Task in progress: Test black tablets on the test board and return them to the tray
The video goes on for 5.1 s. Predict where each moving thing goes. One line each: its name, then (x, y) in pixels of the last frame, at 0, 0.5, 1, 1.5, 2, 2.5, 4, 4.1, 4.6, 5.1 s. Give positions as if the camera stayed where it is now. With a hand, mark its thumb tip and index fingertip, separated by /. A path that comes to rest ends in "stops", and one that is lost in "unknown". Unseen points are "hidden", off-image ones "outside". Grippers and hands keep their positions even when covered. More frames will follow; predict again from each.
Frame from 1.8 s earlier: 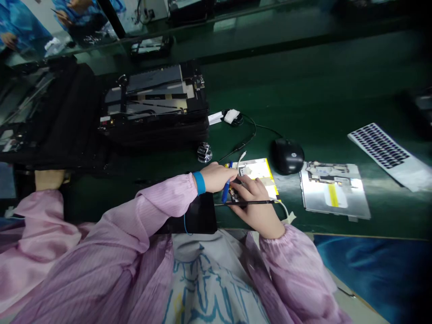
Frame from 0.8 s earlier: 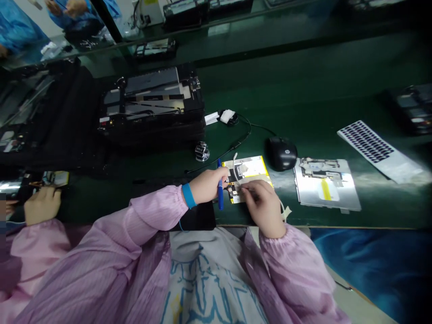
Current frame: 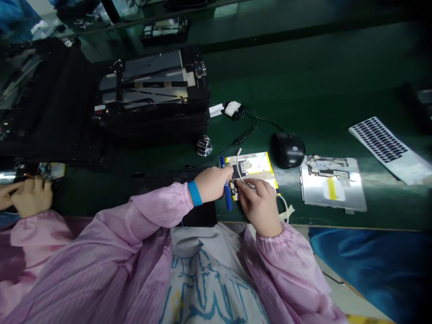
black tablet: (196, 213) (196, 213) (196, 213) (196, 213) (173, 202) (173, 206) (173, 211) (173, 211) (171, 211) (171, 215)
blue pen: (226, 184) (226, 184) (225, 183) (198, 177) (116, 196) (125, 196) (119, 191) (120, 190) (118, 192) (117, 194)
clear protective screen film: hidden hidden hidden hidden (168, 205) (162, 210) (159, 216) (159, 217) (158, 216) (158, 220)
left hand: (226, 184)/(228, 184) (225, 185)/(227, 184) (225, 184)/(227, 183) (210, 174)/(200, 176) (127, 189)/(121, 192) (130, 188)/(123, 190) (128, 178)/(126, 186) (128, 178)/(126, 186) (126, 178)/(125, 186) (125, 180)/(126, 189)
right hand: (240, 191)/(235, 181) (240, 192)/(234, 180) (240, 192)/(233, 180) (240, 195)/(233, 181) (243, 179)/(240, 162) (212, 201)/(214, 180) (162, 236)/(154, 227) (161, 237)/(156, 229) (151, 239)/(152, 219) (133, 187)/(136, 184)

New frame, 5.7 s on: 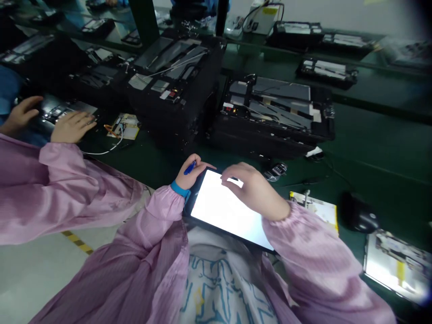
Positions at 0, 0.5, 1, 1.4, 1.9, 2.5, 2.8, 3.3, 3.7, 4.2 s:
black tablet: (234, 209) (241, 209) (243, 208) (241, 208) (242, 207) (241, 206) (240, 207) stops
clear protective screen film: (238, 202) (246, 214) (256, 229) (243, 231) (254, 238) (316, 203) (338, 201) (260, 211) (240, 208) (239, 209)

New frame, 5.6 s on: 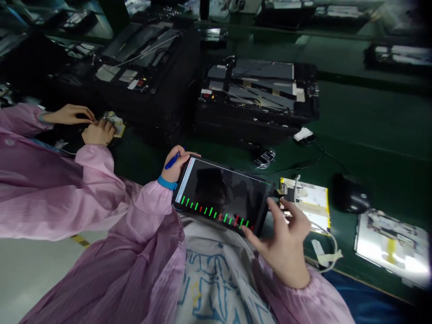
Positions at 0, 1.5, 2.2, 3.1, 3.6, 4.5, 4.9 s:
black tablet: (222, 195) (224, 191) (219, 186) (221, 186) (221, 187) (224, 195) (223, 197)
blue pen: (173, 161) (175, 152) (178, 149) (178, 150) (180, 151) (176, 155) (174, 157)
white USB cable: (331, 237) (342, 238) (337, 233) (330, 231) (337, 231) (326, 239) (326, 237)
clear protective screen film: (222, 195) (224, 191) (219, 186) (221, 186) (221, 187) (224, 195) (223, 197)
left hand: (190, 155)/(181, 157) (198, 150)/(182, 150) (199, 147)/(182, 146) (201, 148)/(183, 147) (200, 147)/(184, 148) (197, 150)/(182, 153) (195, 151)/(181, 154)
right hand: (244, 224)/(266, 199) (299, 204)/(285, 205) (287, 204)/(280, 211) (277, 210)/(274, 217) (279, 207)/(284, 217) (271, 215)/(267, 216) (268, 223)/(262, 218)

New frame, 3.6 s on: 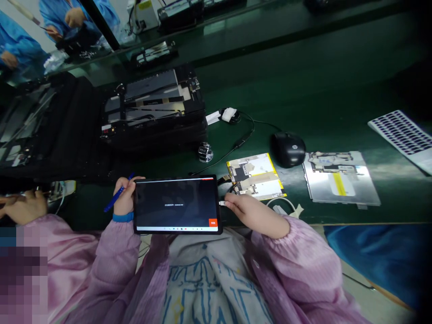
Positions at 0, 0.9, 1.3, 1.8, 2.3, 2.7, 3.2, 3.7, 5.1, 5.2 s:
black tablet: (177, 204) (177, 213) (176, 216) (175, 214) (174, 213) (173, 213) (175, 210) stops
white USB cable: (285, 198) (280, 209) (279, 208) (284, 206) (286, 202) (288, 200) (290, 197) stops
black USB cable: (240, 142) (240, 142) (240, 142) (240, 142) (232, 148) (234, 141) (242, 147) stops
clear protective screen film: (177, 204) (177, 213) (176, 216) (175, 214) (174, 213) (173, 213) (175, 210) stops
right hand: (225, 202)/(232, 210) (221, 213)/(223, 214) (219, 222)/(218, 218) (223, 223)/(221, 211) (216, 167)/(208, 165) (213, 165)/(211, 164) (224, 205)/(220, 202) (225, 207)/(223, 207) stops

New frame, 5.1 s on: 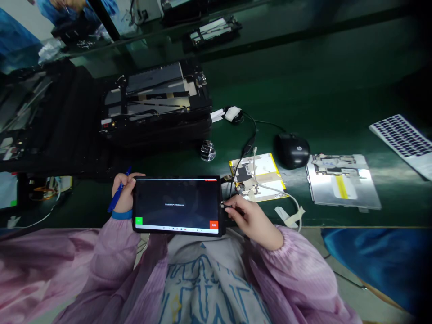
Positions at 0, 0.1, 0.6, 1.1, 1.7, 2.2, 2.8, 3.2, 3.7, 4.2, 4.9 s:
black tablet: (177, 205) (177, 205) (177, 203) (177, 203) (180, 208) (180, 212) (177, 215) (175, 219) (172, 217) stops
blue pen: (119, 192) (119, 192) (120, 190) (121, 190) (120, 191) (123, 198) (122, 199) (121, 201) (122, 200) (122, 200) (117, 202)
clear protective screen film: (177, 205) (177, 205) (177, 203) (177, 203) (180, 208) (180, 212) (177, 215) (175, 219) (172, 217) stops
left hand: (137, 179)/(125, 184) (137, 179)/(125, 184) (139, 178)/(127, 183) (140, 177)/(128, 182) (136, 180)/(128, 185) (139, 186)/(130, 189) (137, 189)/(130, 191) (134, 190)/(128, 194) (135, 190)/(129, 193) (136, 189)/(129, 193) (132, 190)/(127, 193)
right hand: (227, 208)/(225, 208) (227, 208)/(225, 208) (229, 206)/(226, 205) (226, 206)/(224, 208) (224, 212)/(221, 209) (222, 214)/(222, 212) (184, 212)/(190, 181) (146, 268)/(136, 250) (187, 240)/(185, 230) (191, 241)/(189, 239) (212, 228)/(218, 204)

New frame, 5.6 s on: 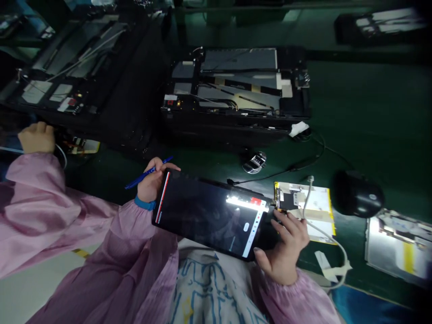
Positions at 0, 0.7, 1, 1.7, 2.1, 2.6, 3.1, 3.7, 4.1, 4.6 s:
right hand: (255, 245)/(267, 222) (257, 241)/(272, 216) (257, 242)/(272, 216) (258, 241)/(274, 216) (246, 248)/(264, 222) (266, 247)/(304, 229) (285, 206)/(307, 186) (282, 217)/(272, 206) (276, 213)/(276, 206) (283, 215)/(285, 214)

